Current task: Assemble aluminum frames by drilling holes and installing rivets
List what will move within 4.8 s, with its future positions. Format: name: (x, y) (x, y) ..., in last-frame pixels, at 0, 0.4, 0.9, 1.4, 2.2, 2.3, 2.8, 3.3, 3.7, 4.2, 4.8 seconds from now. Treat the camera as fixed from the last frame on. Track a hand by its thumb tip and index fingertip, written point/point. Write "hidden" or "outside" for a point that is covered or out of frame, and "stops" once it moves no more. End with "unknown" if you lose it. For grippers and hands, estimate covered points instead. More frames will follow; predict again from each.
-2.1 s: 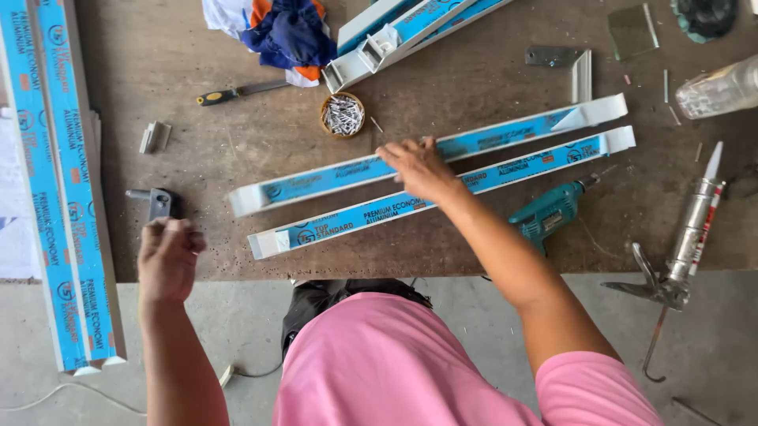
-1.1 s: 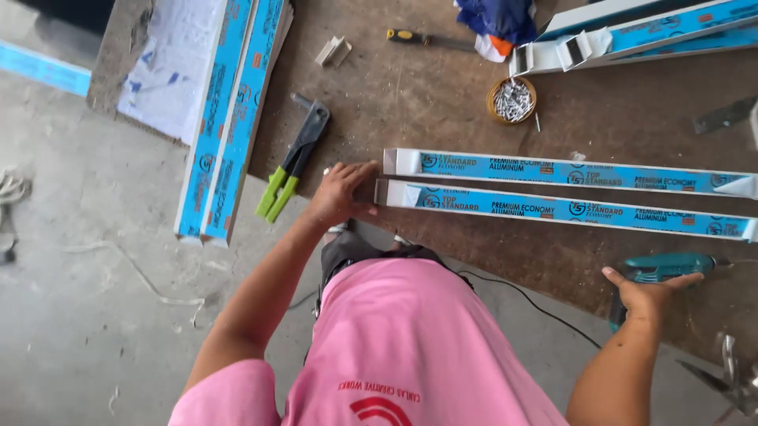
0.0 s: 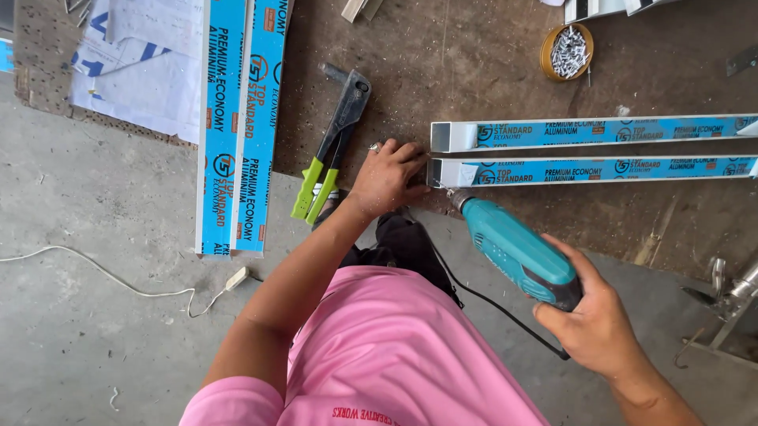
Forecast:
teal electric drill: (521, 252) (515, 250) (511, 246) (510, 226) (512, 226) (512, 227) (507, 232) (500, 229) (514, 217) (506, 214) (504, 216)
right hand: (543, 304)/(543, 239) (543, 301)/(539, 234) (537, 294)/(534, 231) (551, 271)/(528, 198) (560, 267)/(528, 190) (565, 267)/(526, 191) (561, 273)/(521, 196) (558, 267)/(508, 192) (562, 261)/(531, 189) (564, 259)/(526, 193) (565, 259)/(521, 192)

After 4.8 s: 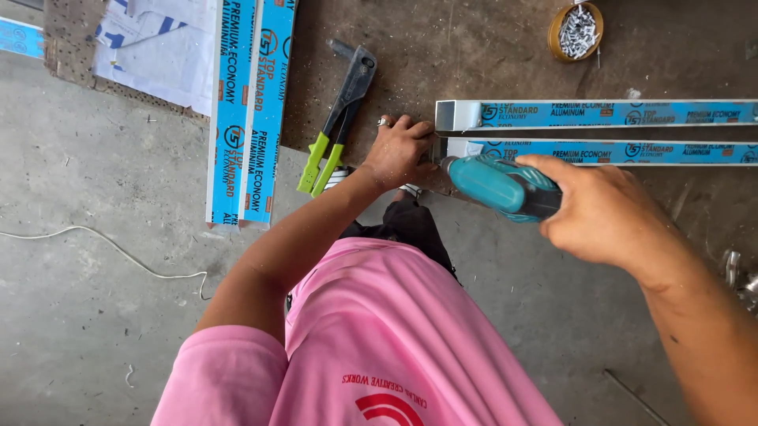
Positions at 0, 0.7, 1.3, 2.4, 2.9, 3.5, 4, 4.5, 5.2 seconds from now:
aluminum tube with blue film: (618, 151) (620, 153) (602, 152) (615, 149) stops
teal electric drill: (503, 188) (738, 277) (647, 204) stops
hand riveter with green handles: (341, 116) (341, 116) (341, 116) (680, 155) (620, 315) (663, 214) (661, 189) (596, 202) (550, 247)
small aluminum bracket: hidden hidden hidden hidden hidden hidden hidden (377, 115) (406, 148)
white blind rivet: hidden hidden hidden hidden hidden outside (691, 119) (636, 117) (590, 170)
left hand: (435, 169)/(432, 141) (430, 172)/(433, 125) (430, 171)/(425, 154) (510, 130)/(507, 120) (593, 44)/(591, 45) outside (750, 140)/(749, 69) (388, 148)/(390, 136) (405, 164)/(418, 145)
right hand: (560, 223)/(519, 161) (712, 298)/(728, 268) (605, 203)/(676, 202) (721, 118)/(709, 123) (633, 323)/(633, 319) (712, 220)/(677, 232) (707, 173)/(659, 166) (637, 173)/(601, 170) (577, 246)/(565, 218)

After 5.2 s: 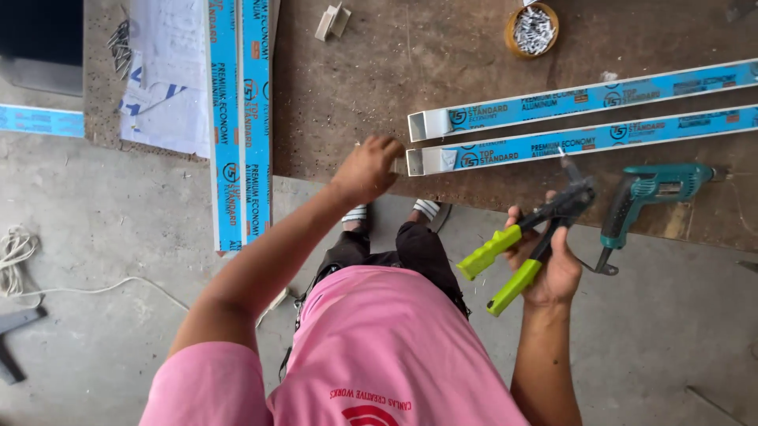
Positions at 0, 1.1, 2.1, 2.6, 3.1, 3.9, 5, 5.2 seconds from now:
hand riveter with green handles: (539, 234) (521, 260) (494, 259) (494, 258) (494, 257) (493, 253) (474, 250) (451, 248)
small aluminum bracket: (391, 160) (413, 159) (413, 160) (413, 159) (413, 160) (414, 160) (419, 158) hidden
white blind rivet: (561, 151) (553, 190) (526, 190) (524, 187) (522, 185) (521, 183) (485, 190) (466, 192)
left hand: (393, 175)/(401, 156) (411, 177)/(411, 170) (415, 180)/(412, 169) (411, 179)/(413, 169) (410, 179)/(413, 168) (408, 179)/(412, 171) (427, 176)/(424, 166) (451, 168)/(441, 164)
right hand: (563, 228)/(547, 203) (519, 260)/(526, 231) (481, 264)/(500, 233) (483, 263)/(501, 233) (483, 261)/(499, 230) (482, 260)/(499, 229) (465, 259)/(467, 235) (435, 247)/(431, 240)

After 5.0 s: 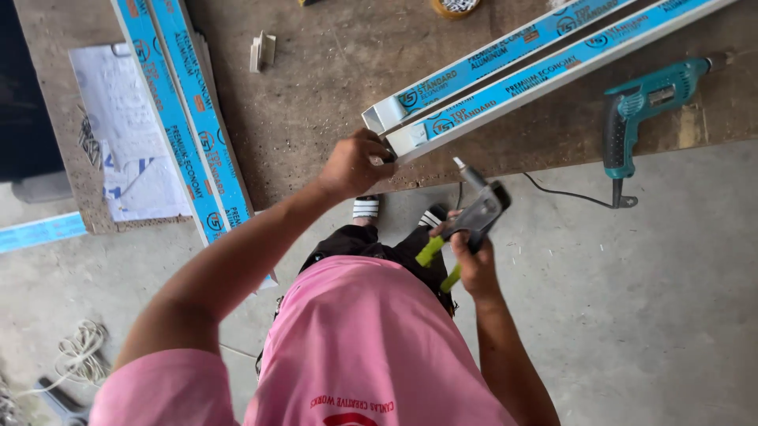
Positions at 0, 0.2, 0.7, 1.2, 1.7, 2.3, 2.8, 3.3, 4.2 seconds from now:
aluminum tube with blue film: (563, 65) (563, 61) (573, 60) (573, 61) (571, 59) (575, 54) (576, 49) (593, 40) (605, 48)
hand riveter with green handles: (469, 225) (444, 231) (436, 223) (440, 221) (440, 220) (436, 204) (438, 193) (443, 192) (535, 254)
white blind rivet: (457, 162) (434, 170) (418, 161) (422, 163) hidden hidden hidden hidden hidden
left hand: (397, 167)/(392, 158) (406, 152)/(397, 152) (420, 149)/(414, 153) (428, 156)/(424, 160) (423, 146)/(417, 151) (418, 139)/(414, 144) (419, 129)/(413, 138) (423, 133)/(417, 143) (395, 163)/(392, 155)
right hand: (457, 237)/(455, 212) (420, 234)/(415, 229) (419, 230)/(414, 226) (417, 224)/(420, 219) (421, 238)/(443, 232) (423, 225)/(444, 184) (418, 205)/(439, 189) (414, 199)/(432, 189) (534, 277)/(556, 287)

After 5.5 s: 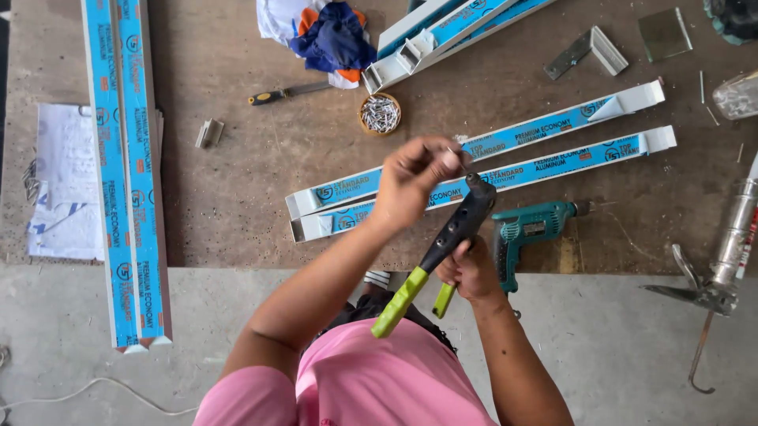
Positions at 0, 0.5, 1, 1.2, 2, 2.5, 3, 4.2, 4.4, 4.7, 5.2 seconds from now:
teal electric drill: (532, 226) (532, 226) (532, 226) (532, 226) (538, 238) (368, 275) (372, 274) (347, 262) (346, 262) (345, 262) (329, 250)
hand riveter with green handles: (444, 248) (434, 251) (432, 206) (348, 167) (282, 167) stops
white blind rivet: (459, 161) (445, 176) (450, 130) (381, 105) (295, 115) hidden hidden hidden hidden hidden hidden
left hand: (461, 157)/(460, 145) (442, 177)/(442, 167) (427, 269)/(402, 188) (328, 206)/(324, 160) (324, 258)/(311, 219) (323, 256)/(316, 227) stops
right hand: (463, 241)/(450, 266) (449, 248)/(444, 268) (450, 195)/(407, 201) (383, 233)/(398, 189) (516, 268)/(564, 246) (382, 318)/(384, 258) (385, 315)/(387, 257) (363, 298)/(360, 241) (362, 298)/(359, 241) (359, 298)/(357, 240) (343, 286)/(340, 227)

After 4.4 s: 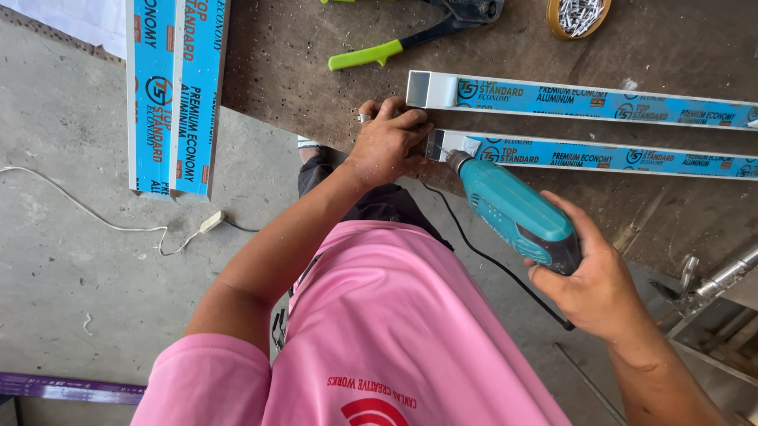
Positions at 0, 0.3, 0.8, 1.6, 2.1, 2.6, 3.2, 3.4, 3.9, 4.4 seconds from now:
teal electric drill: (519, 213) (519, 214) (515, 197) (497, 166) (495, 174) (504, 175) (511, 176) (510, 181) (518, 176) (517, 177)
right hand: (533, 265)/(544, 195) (530, 264)/(545, 193) (532, 252)/(545, 175) (552, 220)/(521, 133) (557, 226)/(512, 137) (565, 224)/(517, 139) (584, 226)/(526, 138) (589, 231)/(522, 146) (581, 225)/(532, 139) (567, 227)/(532, 143)

